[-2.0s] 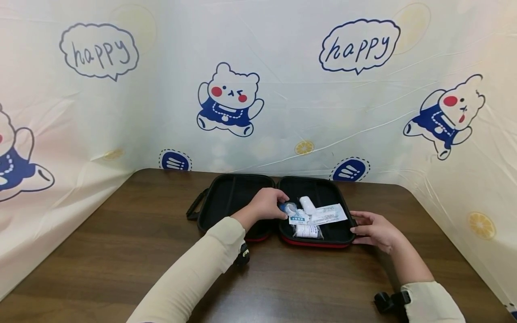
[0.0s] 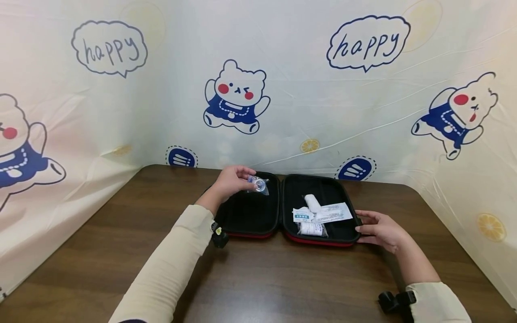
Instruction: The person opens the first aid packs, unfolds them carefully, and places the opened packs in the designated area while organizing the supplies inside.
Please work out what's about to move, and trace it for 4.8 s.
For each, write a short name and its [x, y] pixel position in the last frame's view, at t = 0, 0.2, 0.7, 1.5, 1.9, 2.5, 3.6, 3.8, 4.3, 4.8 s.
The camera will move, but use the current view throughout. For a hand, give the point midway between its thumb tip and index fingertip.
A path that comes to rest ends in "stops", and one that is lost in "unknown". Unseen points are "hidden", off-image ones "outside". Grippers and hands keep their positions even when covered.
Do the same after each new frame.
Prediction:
small tape roll in clear wrapper: [259, 185] [253, 184] [245, 180] [232, 177] [229, 179] [236, 182] [241, 186] [247, 187] [252, 189] [252, 189]
left hand: [249, 181] [243, 178] [235, 174] [220, 171] [219, 174] [226, 178] [229, 184] [231, 184] [231, 182] [236, 180]

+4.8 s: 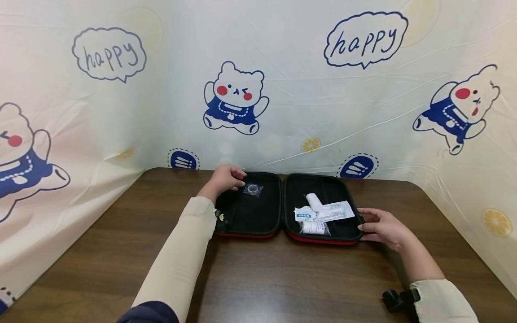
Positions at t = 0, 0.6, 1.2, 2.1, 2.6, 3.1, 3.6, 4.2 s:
left hand: [237, 181] [250, 181] [267, 188] [289, 202] [298, 219] [303, 228] [303, 231] [297, 223]

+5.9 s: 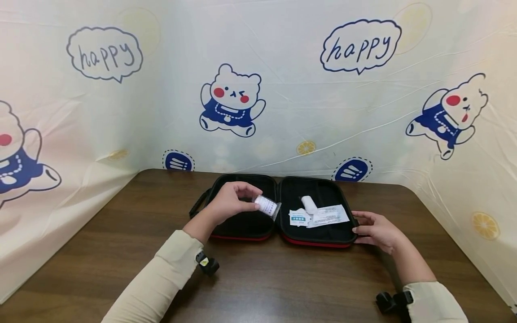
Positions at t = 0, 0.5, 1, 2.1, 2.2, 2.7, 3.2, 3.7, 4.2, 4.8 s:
wrapped bandage roll with printed label: [267, 205] [246, 197] [233, 193] [218, 200] [218, 200] [219, 199] [222, 201] [222, 199] [227, 201] [238, 202]
left hand: [253, 200] [232, 192] [220, 188] [205, 195] [206, 195] [205, 195] [209, 197] [208, 196] [215, 199] [223, 199]

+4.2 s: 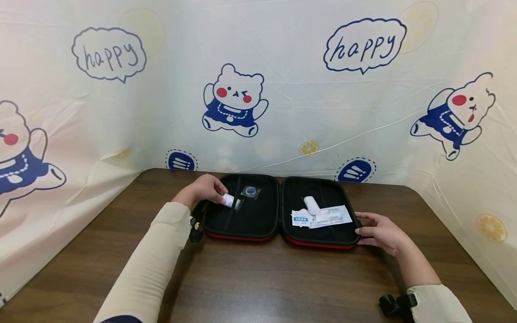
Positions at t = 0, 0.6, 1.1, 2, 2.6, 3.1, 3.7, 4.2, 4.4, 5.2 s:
wrapped bandage roll with printed label: [229, 201] [241, 202] [245, 202] stops
left hand: [217, 199] [226, 199] [227, 198] [224, 194] [237, 189] [255, 190] [274, 194] [290, 195] [295, 195] [308, 200]

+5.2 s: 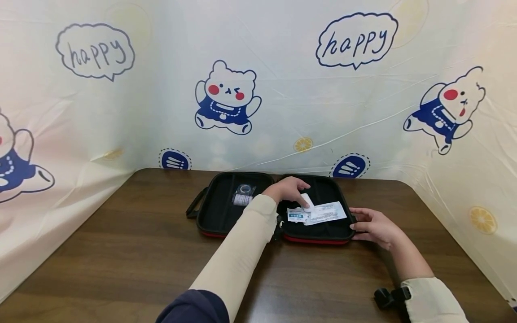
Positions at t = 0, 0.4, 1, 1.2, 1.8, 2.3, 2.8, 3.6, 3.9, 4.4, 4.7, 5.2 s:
wrapped plain white gauze roll: [307, 201] [306, 201] [304, 200] [302, 199] [296, 198] [286, 196] [272, 193] [248, 195] [240, 195] [229, 197] [218, 195] [214, 198]
left hand: [303, 197] [302, 203] [298, 201] [294, 198] [288, 196] [277, 194] [262, 188] [237, 191] [229, 193] [217, 194] [207, 192] [202, 197]

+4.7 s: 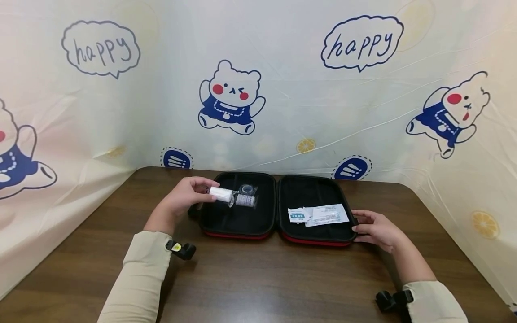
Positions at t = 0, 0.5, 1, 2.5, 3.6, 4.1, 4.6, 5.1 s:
wrapped plain white gauze roll: [221, 195] [216, 198] [211, 202] [218, 211] [233, 215] [238, 216] stops
left hand: [210, 192] [204, 197] [198, 199] [205, 209] [216, 213] [220, 209] [221, 209] [213, 206]

